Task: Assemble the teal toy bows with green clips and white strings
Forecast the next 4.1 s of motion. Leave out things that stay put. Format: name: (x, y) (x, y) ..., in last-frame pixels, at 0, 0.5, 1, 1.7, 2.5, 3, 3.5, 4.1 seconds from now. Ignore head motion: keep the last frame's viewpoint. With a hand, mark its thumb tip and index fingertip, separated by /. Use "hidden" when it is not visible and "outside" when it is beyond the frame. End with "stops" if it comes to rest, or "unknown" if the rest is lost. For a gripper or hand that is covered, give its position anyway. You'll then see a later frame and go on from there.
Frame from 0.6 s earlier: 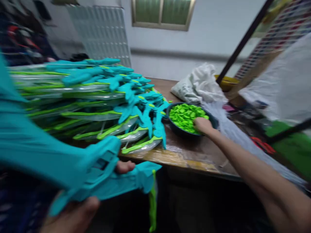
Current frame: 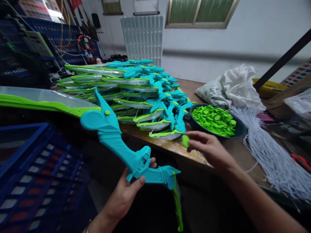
teal toy bow with green limbs: (138, 163) (142, 181) (145, 184) (142, 185) (147, 184) (161, 189) (155, 193) (149, 196)
green hexagonal clip: (186, 140) (152, 185) (152, 188) (149, 189) (152, 188) hidden hidden hidden
white string: (252, 168) (252, 168) (252, 168) (252, 168) (252, 168) (252, 168) (254, 166) (235, 155)
left hand: (144, 174)/(146, 157) (153, 197)/(150, 169) (154, 197)/(152, 171) (151, 194)/(151, 172) (153, 191)/(156, 183) unknown
right hand: (187, 141)/(184, 136) (157, 184)/(158, 185) (157, 186)/(158, 186) (152, 188)/(153, 182) (155, 185)/(155, 173) (169, 213)/(164, 200) (240, 177)/(236, 173) (226, 175)/(221, 174)

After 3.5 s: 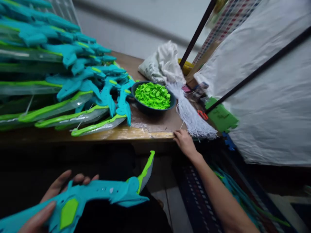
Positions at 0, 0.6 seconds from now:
white string: (182, 126) (169, 123)
right hand: (175, 136)/(173, 135) (164, 142)/(162, 142)

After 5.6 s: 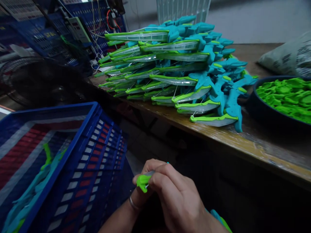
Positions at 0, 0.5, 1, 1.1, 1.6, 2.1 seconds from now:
teal toy bow with green limbs: (180, 207) (156, 180) (199, 215) (197, 216) (173, 209) (175, 208)
white string: hidden hidden (223, 179) (242, 190) (247, 204) (246, 211)
right hand: (153, 191)/(144, 185) (151, 189)/(141, 178) (161, 177)/(152, 171) (169, 172)/(161, 175) (169, 174)/(163, 181) (151, 171)/(162, 173)

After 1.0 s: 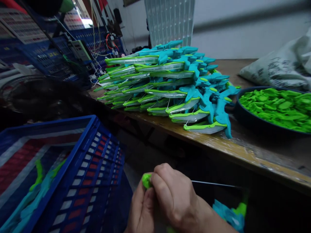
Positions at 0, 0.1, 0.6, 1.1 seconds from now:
teal toy bow with green limbs: (194, 223) (191, 223) (169, 218) (172, 218)
white string: (211, 184) (225, 193) (234, 207) (234, 214)
left hand: (151, 186)/(159, 181) (149, 181)/(149, 166) (148, 179)/(149, 185) (151, 179)/(154, 188)
right hand: (156, 187)/(148, 182) (163, 181)/(156, 184) (163, 183)/(158, 190) (147, 181)/(159, 183)

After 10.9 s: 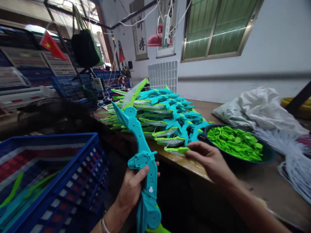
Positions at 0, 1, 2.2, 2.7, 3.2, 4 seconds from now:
teal toy bow with green limbs: (144, 162) (160, 184) (156, 177) (143, 171) (146, 153) (164, 169)
green hexagonal clip: hidden (160, 189) (153, 181) (142, 173) hidden hidden
green hexagonal clip: hidden hidden hidden hidden (201, 146) (169, 176)
left hand: (148, 163)/(149, 157) (158, 189)/(161, 180) (147, 161)/(162, 169) (129, 164)/(152, 158) (149, 154)/(150, 150) (166, 172)/(166, 158)

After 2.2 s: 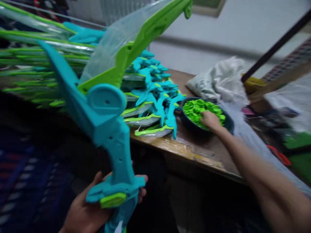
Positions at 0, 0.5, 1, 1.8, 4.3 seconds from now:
teal toy bow with green limbs: (119, 189) (89, 195) (83, 175) (129, 194) (91, 191)
green hexagonal clip: (113, 200) (88, 201) hidden hidden (88, 202)
green hexagonal clip: hidden hidden (192, 136) (139, 210) hidden
left hand: (101, 166)/(131, 170) (39, 206)/(113, 158) (80, 189)/(99, 156) (133, 201)/(135, 163) (133, 174)/(134, 170)
right hand: (195, 114)/(198, 117) (197, 110)/(201, 115) (201, 139)/(187, 131) (150, 207)/(146, 211) (229, 135)/(231, 140)

